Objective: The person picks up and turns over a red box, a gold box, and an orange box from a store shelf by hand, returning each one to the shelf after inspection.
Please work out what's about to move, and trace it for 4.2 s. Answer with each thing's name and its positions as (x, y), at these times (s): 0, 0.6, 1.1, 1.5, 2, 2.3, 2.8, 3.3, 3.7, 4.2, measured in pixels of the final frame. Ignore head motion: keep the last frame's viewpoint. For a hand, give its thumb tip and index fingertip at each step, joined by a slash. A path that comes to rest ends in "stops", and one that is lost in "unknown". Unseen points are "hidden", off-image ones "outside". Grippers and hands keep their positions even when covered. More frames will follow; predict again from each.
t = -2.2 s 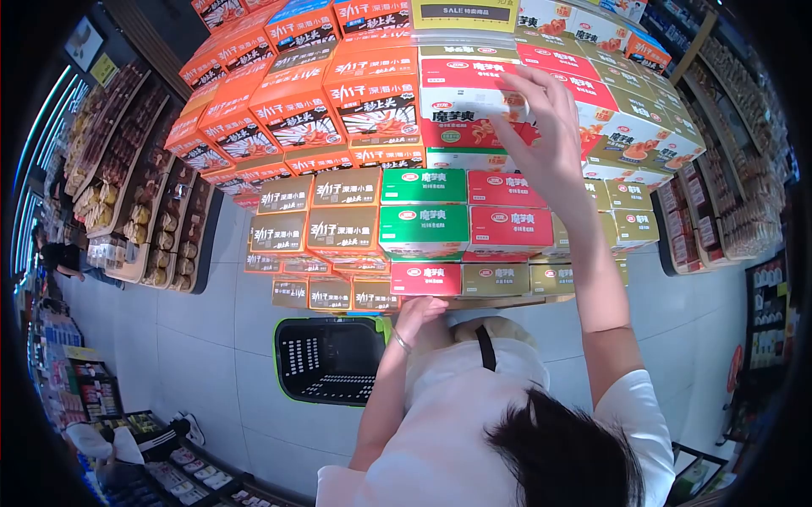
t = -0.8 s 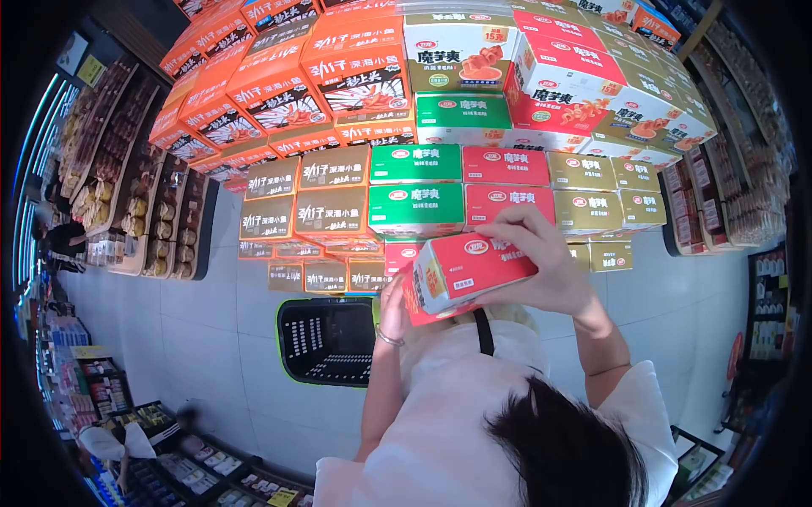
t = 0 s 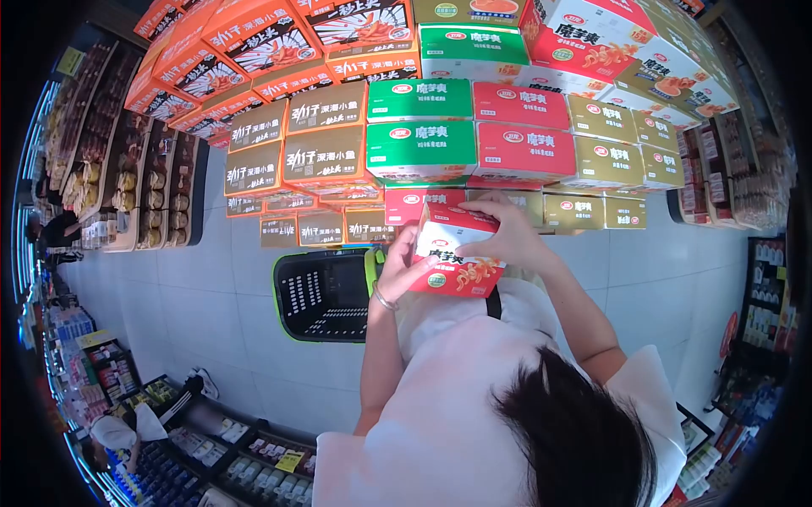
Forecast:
red and white snack box: (459, 253) (446, 243) (455, 241) (459, 241) (476, 247) (475, 254) (464, 252) (438, 258) (442, 262) (456, 268)
left hand: (436, 259)/(433, 231) (411, 244)/(414, 222) (404, 235)/(418, 222) (409, 236)/(421, 222) (427, 258)/(435, 233) (429, 265)/(437, 235) (384, 241)/(413, 219) (374, 235)/(402, 222) (381, 243)/(404, 225) (403, 271)/(414, 229)
right hand: (464, 255)/(466, 208) (487, 236)/(490, 203) (496, 228)/(500, 203) (498, 228)/(502, 202) (518, 221)/(494, 222) (516, 221)/(489, 226) (507, 226)/(492, 212) (492, 254)/(487, 213) (483, 258)/(494, 213) (482, 278)/(490, 219)

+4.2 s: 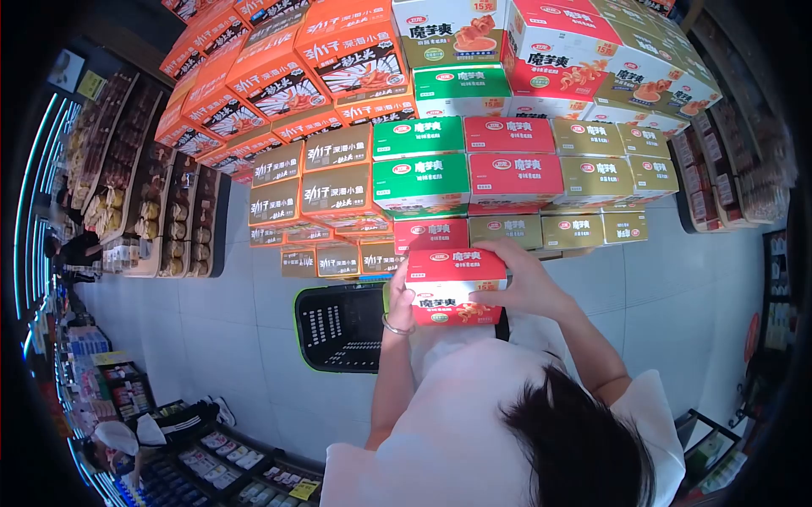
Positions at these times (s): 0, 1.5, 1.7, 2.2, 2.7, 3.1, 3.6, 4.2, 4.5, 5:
red and white snack box: (455, 286) (446, 63) (449, 62) (453, 45) (454, 48) (451, 46) (458, 47) stops
left hand: (409, 292)/(420, 255) (426, 268)/(442, 260) (431, 267)/(445, 258) (436, 270)/(450, 261) (427, 265)/(450, 260) (428, 262)/(453, 260) (417, 265)/(439, 267) (357, 286)/(376, 290) (381, 308)/(371, 301) (416, 347)/(399, 339)
right hand: (478, 293)/(483, 241) (464, 64)/(453, 11) (466, 63)/(453, 10) (477, 50)/outside (484, 44)/(472, 8) (448, 52)/(438, 2) (425, 218)/(410, 201) (440, 292)/(434, 283) (437, 296)/(432, 287) (407, 324)/(379, 317)

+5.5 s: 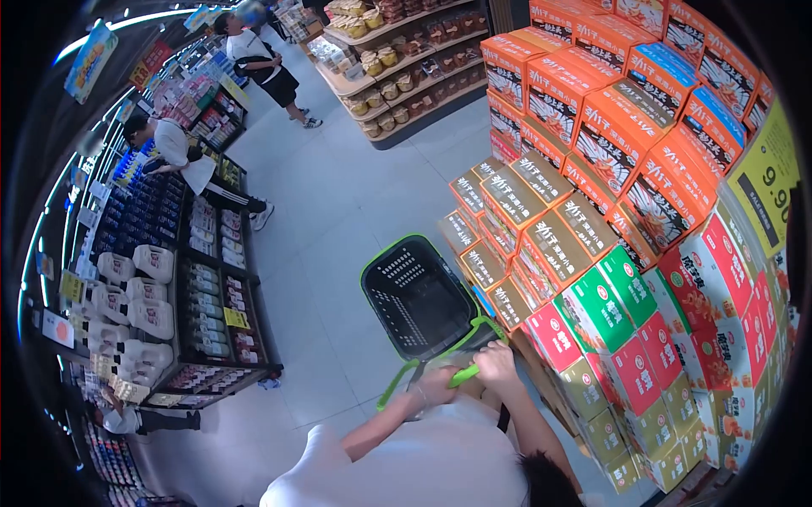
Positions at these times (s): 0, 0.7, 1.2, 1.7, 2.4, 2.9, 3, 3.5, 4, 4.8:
gold and white snack box: (604, 439) (604, 439) (604, 439) (604, 439) (597, 420) (590, 431) (589, 433) (571, 446) (560, 441) (557, 435)
black and green shopping basket cart: (420, 299) (414, 329) (426, 370) (437, 381) (466, 382) stops
left hand: (456, 385)/(464, 374) (452, 434)/(455, 418) (474, 480)/(475, 470) (494, 478)/(493, 467) (538, 451)/(541, 431) (547, 444)/(550, 430) (546, 442)/(549, 427) (552, 444)/(562, 425) (550, 452)/(553, 436) (538, 443)/(550, 429)
right hand: (473, 365)/(481, 364) (475, 420)/(482, 419) (485, 474)/(491, 470) (509, 475)/(513, 462) (595, 446)/(621, 428) (596, 456)/(621, 438) (594, 459)/(620, 441) (590, 478)/(616, 456) (591, 459)/(602, 435) (600, 452)/(617, 429)

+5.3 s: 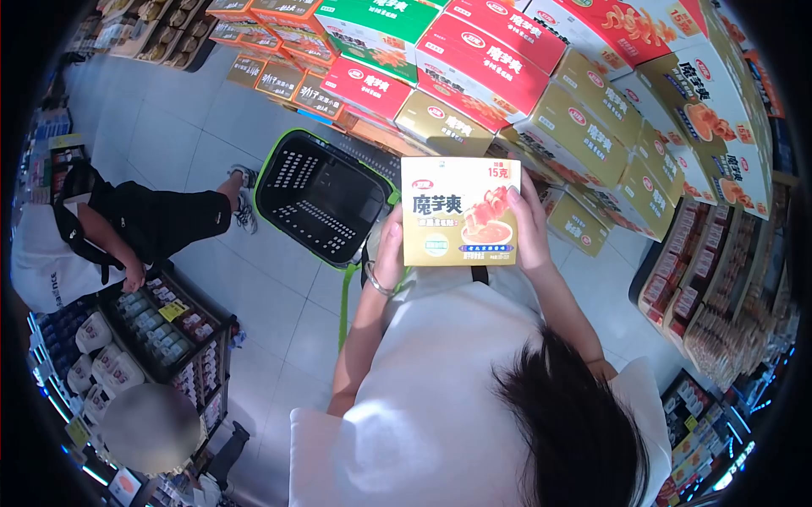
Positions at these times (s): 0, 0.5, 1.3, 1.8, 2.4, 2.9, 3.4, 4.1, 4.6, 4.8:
gold and white snack box: (461, 212) (456, 231) (459, 228) (459, 227) (452, 225) (470, 217) (496, 221) (506, 194) (511, 181) (510, 177)
left hand: (392, 222)/(420, 201) (380, 214)/(417, 215) (385, 212)/(415, 206) (387, 210)/(421, 206) (388, 214)/(421, 205) (420, 250)/(412, 195) (461, 246)/(448, 184) (443, 208)/(449, 203) stops
right hand: (509, 190)/(510, 162) (500, 192)/(472, 194) (499, 191)/(475, 195) (497, 190)/(472, 194) (504, 205)/(497, 183) (501, 253)/(522, 186) (520, 254)/(535, 199) (513, 219)/(536, 187) (521, 208)/(540, 172) (520, 203)/(538, 167)

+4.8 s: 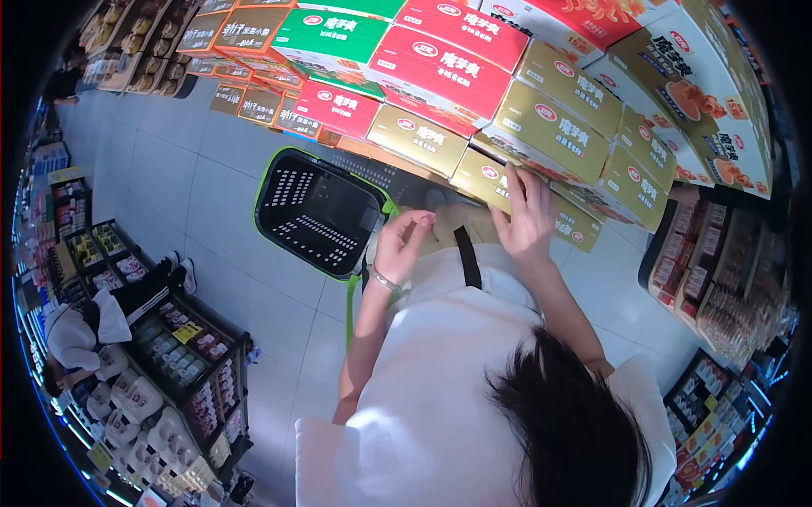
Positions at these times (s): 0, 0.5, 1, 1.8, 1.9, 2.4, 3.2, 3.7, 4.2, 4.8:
left hand: (426, 222)/(432, 218) (427, 221)/(433, 218) (433, 222)/(439, 220) (427, 220)/(434, 218) (427, 220)/(434, 218) (428, 226)/(434, 225) (432, 226)/(436, 223) (425, 218)/(426, 214) (425, 217)/(427, 212) (417, 212)/(422, 203)
right hand: (500, 207)/(513, 169) (518, 225)/(537, 195) (552, 237)/(577, 214) (565, 222)/(584, 209) (582, 196)/(601, 180) (623, 113)/(640, 86) unknown

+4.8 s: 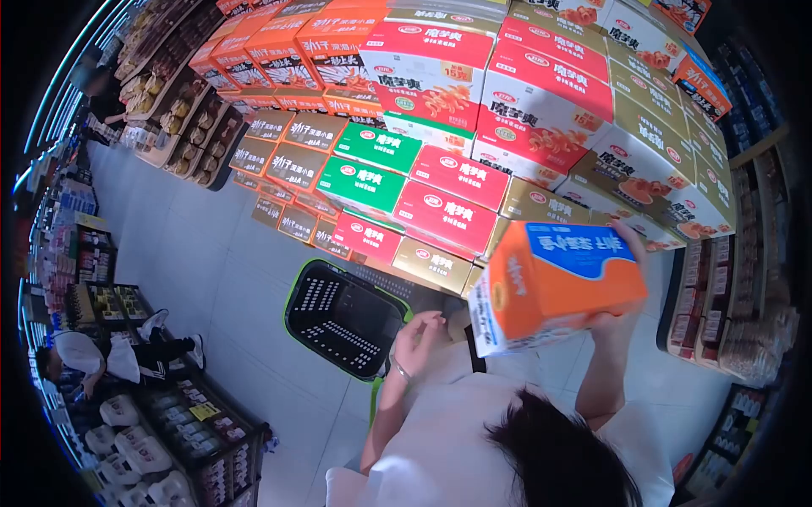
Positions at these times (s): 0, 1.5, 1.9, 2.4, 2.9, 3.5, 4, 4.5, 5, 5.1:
orange, white and blue fish snack box: (556, 285) (431, 310) (433, 315) (442, 326) (440, 326) (445, 324) (449, 324) (446, 326) stops
left hand: (434, 323)/(437, 316) (406, 348)/(386, 313) (405, 341)/(388, 311) (393, 362)/(389, 326) (400, 368)/(387, 326) (406, 366)/(391, 325) (418, 377)/(396, 329) (430, 389)/(396, 329) (430, 386)/(388, 325) (431, 386)/(388, 323)
right hand: (580, 324)/(618, 226) (493, 348)/(498, 267) (482, 328)/(490, 266) (493, 312)/(490, 267) (493, 308)/(485, 268) (497, 305)/(488, 265) (502, 306)/(493, 265) (503, 303)/(491, 265) stops

